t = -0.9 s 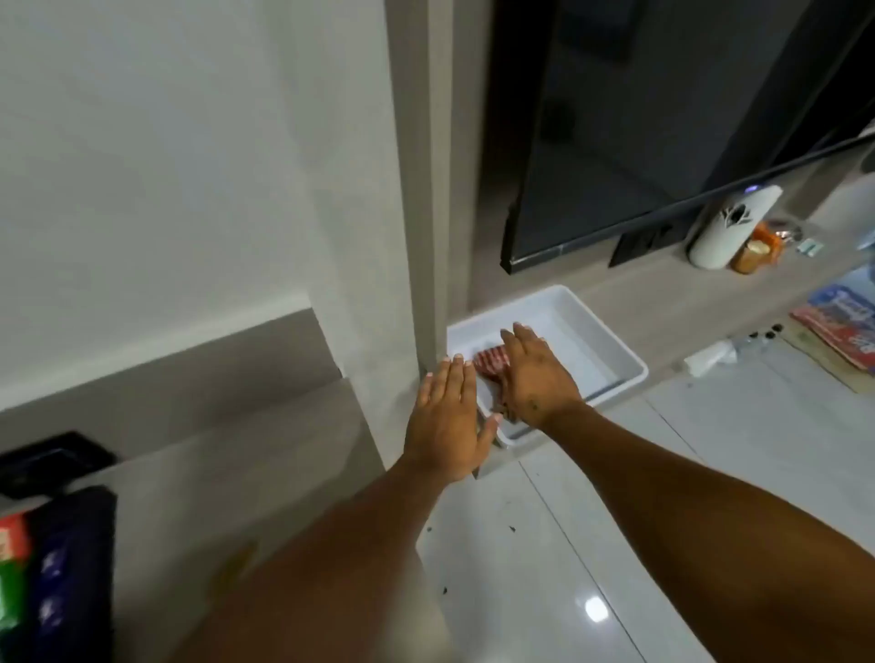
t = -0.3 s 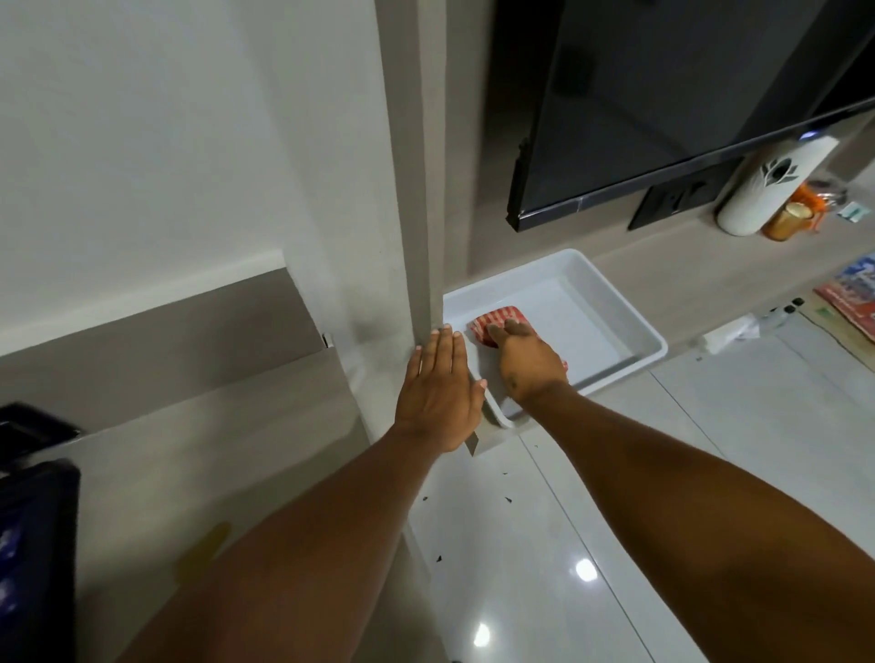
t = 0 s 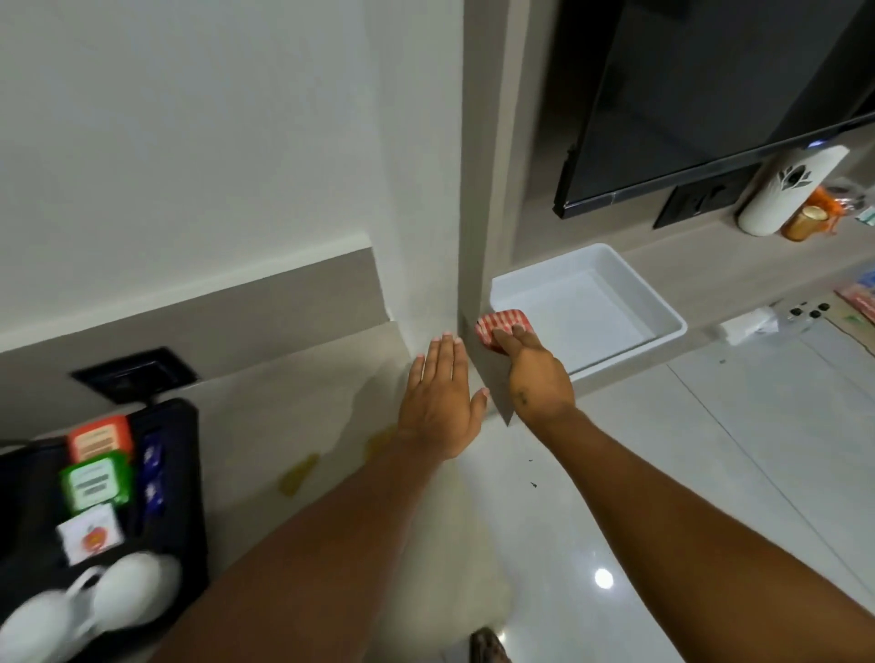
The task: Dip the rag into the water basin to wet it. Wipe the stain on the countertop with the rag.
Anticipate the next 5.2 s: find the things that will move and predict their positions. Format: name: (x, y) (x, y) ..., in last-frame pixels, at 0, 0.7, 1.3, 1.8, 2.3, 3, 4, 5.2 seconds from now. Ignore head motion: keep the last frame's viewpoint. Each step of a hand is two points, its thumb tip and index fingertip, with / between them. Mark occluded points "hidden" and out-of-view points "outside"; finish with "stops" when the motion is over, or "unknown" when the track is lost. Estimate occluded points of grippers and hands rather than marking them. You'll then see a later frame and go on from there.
red and white checkered rag: (506, 329) (405, 535) (385, 400) (352, 363) (309, 369) (298, 440) (327, 509) (287, 589)
left hand: (483, 386)/(457, 339) (297, 657)/(253, 586) (296, 644)/(253, 577) (298, 646)/(253, 577) (299, 648)/(250, 576) (297, 644)/(252, 575) (298, 647)/(250, 575) outside/(228, 633)
right hand: (507, 360)/(497, 328) (378, 564)/(406, 514) (347, 423)/(384, 384) (313, 393)/(350, 349) (277, 403)/(300, 363) (287, 496)/(291, 440) (311, 571)/(314, 504) (239, 656)/(256, 577)

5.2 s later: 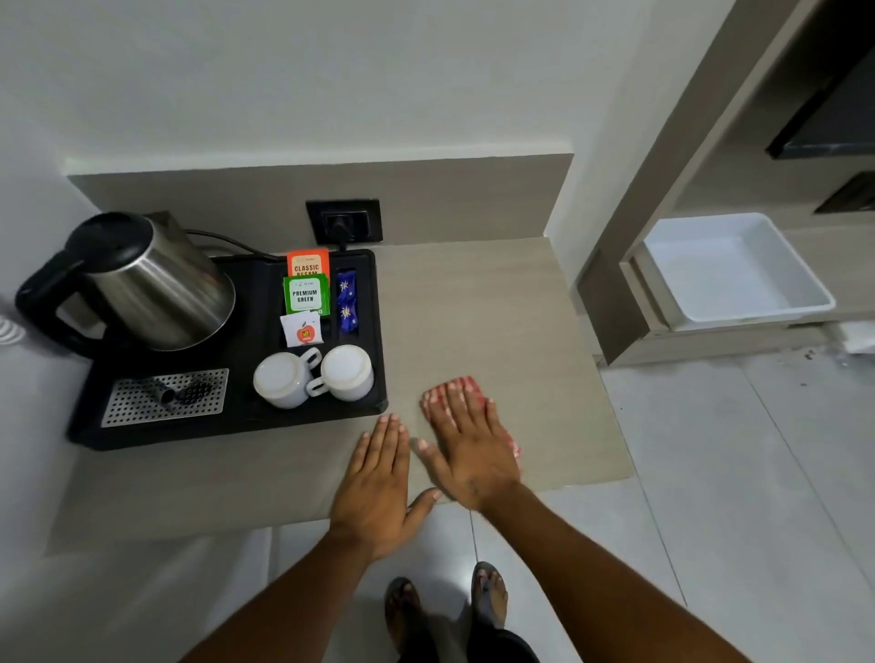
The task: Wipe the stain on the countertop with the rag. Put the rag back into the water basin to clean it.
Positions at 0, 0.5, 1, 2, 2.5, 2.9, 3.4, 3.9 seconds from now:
red and white checkered rag: (458, 406) (484, 391) (559, 406) (549, 307) (460, 336) (567, 360) (695, 252) (674, 268)
left hand: (436, 486)/(401, 428) (436, 487)/(399, 425) (438, 487)/(400, 426) (463, 455)/(426, 397) (468, 458)/(434, 399) (472, 431)/(434, 380) (668, 296)/(632, 250) (673, 299)/(638, 260)
right hand: (422, 438)/(433, 391) (462, 410)/(468, 375) (540, 427)/(545, 391) (535, 318)/(539, 291) (450, 361)/(445, 326) (572, 391)/(551, 348) (691, 276)/(682, 242) (663, 282)/(654, 262)

